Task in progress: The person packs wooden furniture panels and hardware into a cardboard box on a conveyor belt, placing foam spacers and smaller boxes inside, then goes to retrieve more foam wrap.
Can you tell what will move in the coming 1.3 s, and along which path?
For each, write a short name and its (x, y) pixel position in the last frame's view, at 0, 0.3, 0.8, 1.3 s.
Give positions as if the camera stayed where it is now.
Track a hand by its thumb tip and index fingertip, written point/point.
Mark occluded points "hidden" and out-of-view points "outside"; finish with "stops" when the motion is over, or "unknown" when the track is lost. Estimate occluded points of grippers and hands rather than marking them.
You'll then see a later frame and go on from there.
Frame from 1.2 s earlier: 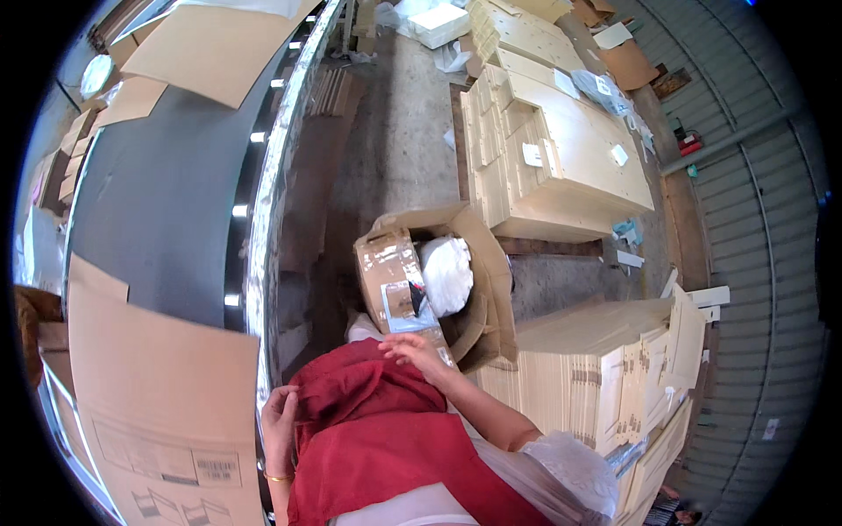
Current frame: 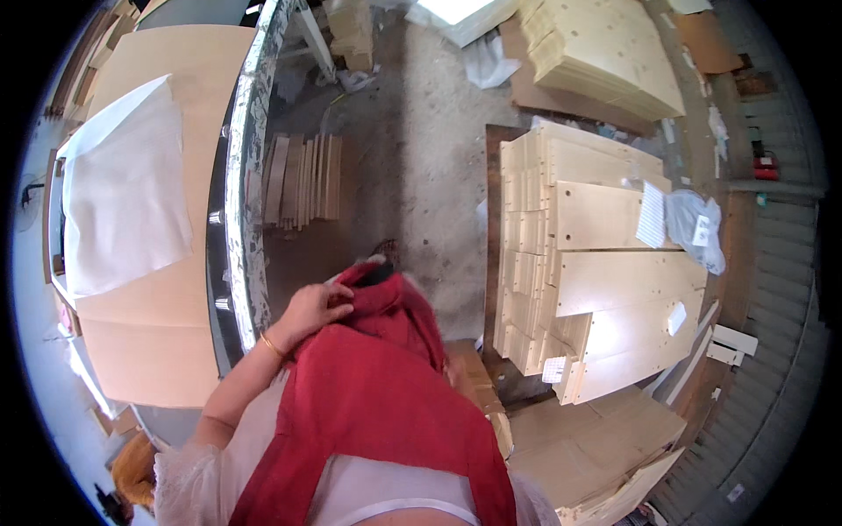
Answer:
left hand: (350, 309)/(349, 297) (340, 210)/(334, 211) (396, 74)/(388, 75) (486, 44)/(492, 44)
right hand: (447, 363)/(445, 362) (465, 263)/(463, 264) (496, 153)/(498, 161) (588, 84)/(584, 84)

